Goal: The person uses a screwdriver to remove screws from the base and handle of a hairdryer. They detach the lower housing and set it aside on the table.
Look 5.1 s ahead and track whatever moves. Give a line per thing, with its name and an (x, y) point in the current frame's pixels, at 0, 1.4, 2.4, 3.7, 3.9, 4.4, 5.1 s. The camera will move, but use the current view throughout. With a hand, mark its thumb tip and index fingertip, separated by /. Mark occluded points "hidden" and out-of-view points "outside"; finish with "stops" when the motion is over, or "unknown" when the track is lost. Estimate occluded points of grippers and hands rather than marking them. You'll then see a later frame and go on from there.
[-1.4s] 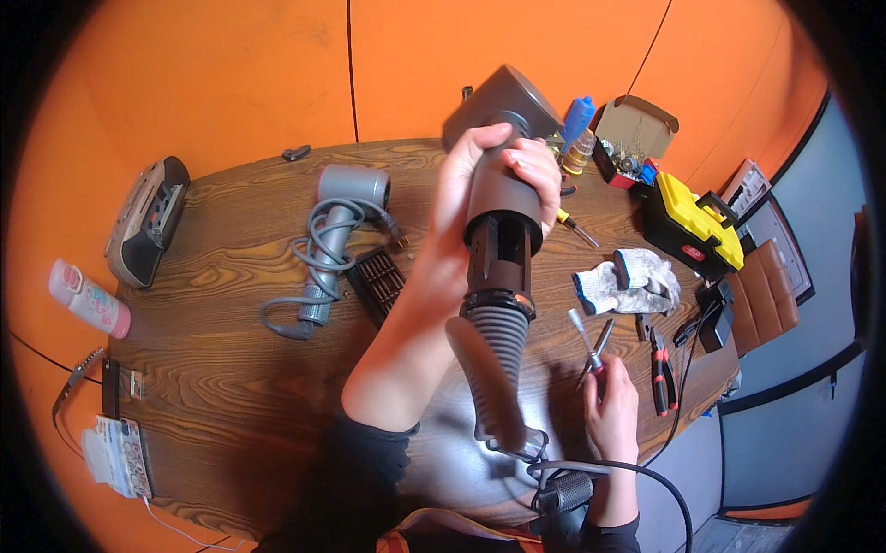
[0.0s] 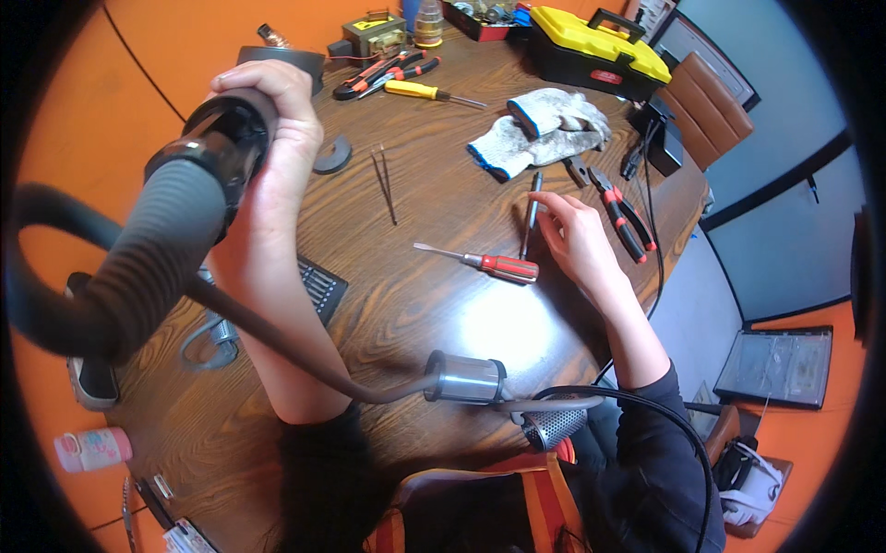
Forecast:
gray hairdryer with open handle base: (238, 122) (412, 86) (443, 141) (409, 124) (417, 123) (420, 121) (424, 119)
slim dark gray precision screwdriver: (532, 214) (644, 153) (561, 166) (499, 159) (511, 154) (516, 147) (509, 156)
left hand: (212, 92)/(243, 77) (351, 33)/(397, 44) (429, 94)/(421, 117) (357, 83)/(346, 100) (356, 74)/(339, 96) (361, 70)/(348, 90) (349, 67)/(337, 88)
right hand: (544, 225)/(536, 199) (686, 159)/(709, 143) (610, 191)/(651, 163) (557, 173)/(538, 145) (572, 169)/(552, 150) (565, 164)/(553, 136) (567, 169)/(544, 144)

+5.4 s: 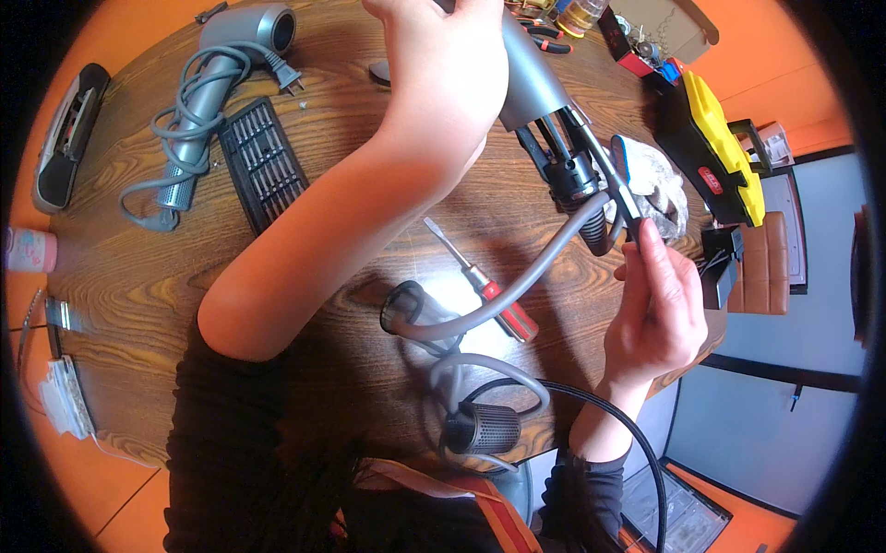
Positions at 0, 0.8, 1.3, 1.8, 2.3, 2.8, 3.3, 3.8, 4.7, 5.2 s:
gray hairdryer with open handle base: (527, 80) (547, 92) (546, 92) (557, 103) (563, 110) (556, 103) (550, 103) (549, 100) (554, 100) (546, 98)
slim dark gray precision screwdriver: (620, 196) (624, 216) (620, 216) (622, 224) (632, 239) (626, 229) (637, 245) stops
right hand: (642, 250)/(652, 210) (661, 250)/(642, 217) (619, 257)/(639, 236) (634, 260)/(627, 231) (693, 254)/(652, 207) (639, 263)/(648, 222) (651, 282)/(669, 245) (644, 275)/(659, 240) (647, 269)/(639, 245) (663, 275)/(672, 241)

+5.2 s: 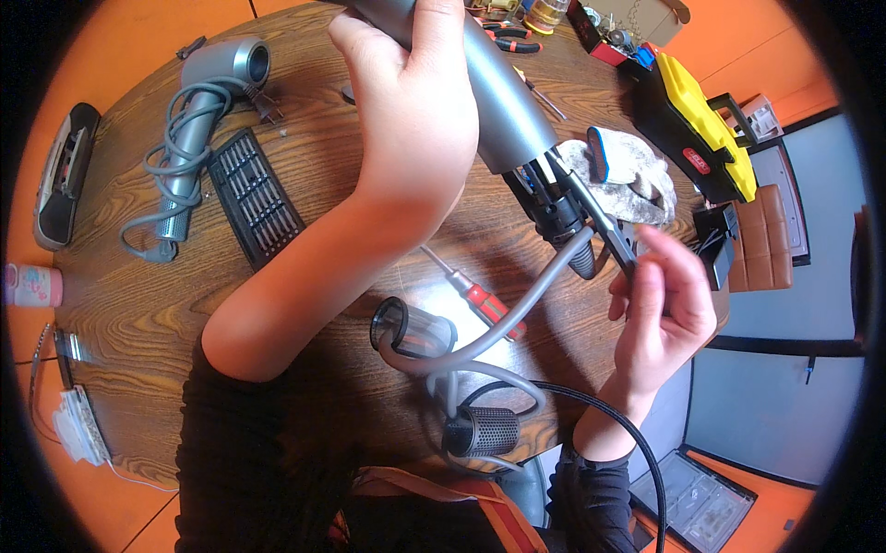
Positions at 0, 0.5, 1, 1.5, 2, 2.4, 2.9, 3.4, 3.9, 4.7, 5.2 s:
gray hairdryer with open handle base: (500, 101) (470, 89) (507, 144) (515, 151) (519, 155) (504, 144) (508, 139) (513, 141) (521, 148) (514, 143) (513, 145)
slim dark gray precision screwdriver: (606, 231) (720, 233) (807, 371) (784, 241) (751, 289) (715, 275) (718, 268) (731, 281) (745, 282) (728, 299) (729, 271)
left hand: outside outside/(448, 32) (500, 77)/(505, 112) (496, 87)/(521, 128) (494, 88)/(513, 126) (472, 81)/(487, 112) (478, 74)/(492, 108) (475, 73)/(488, 109) (485, 79)/(498, 116) stops
right hand: (642, 260)/(647, 225) (723, 284)/(723, 233) (794, 391)/(842, 307) unknown

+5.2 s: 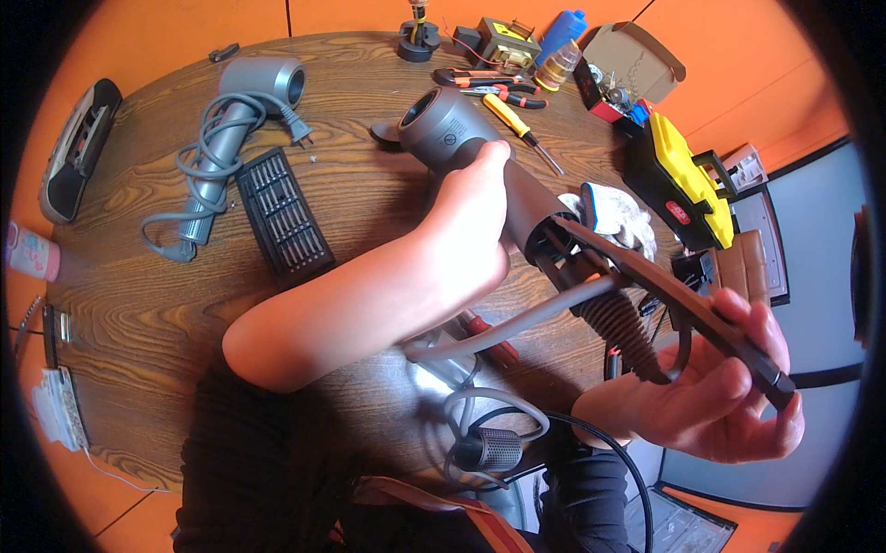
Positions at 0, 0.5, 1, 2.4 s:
gray hairdryer with open handle base: (521, 198) (526, 198) (525, 192) (485, 156)
slim dark gray precision screwdriver: (685, 303) (705, 315) (692, 313) (513, 295)
left hand: (501, 139)/(506, 168) (501, 137)/(502, 168) (493, 130)/(489, 156) (456, 93)/(450, 118)
right hand: (748, 412)/(801, 399) (779, 401)/(811, 408) (770, 394)/(805, 403) (568, 224)/(575, 202)

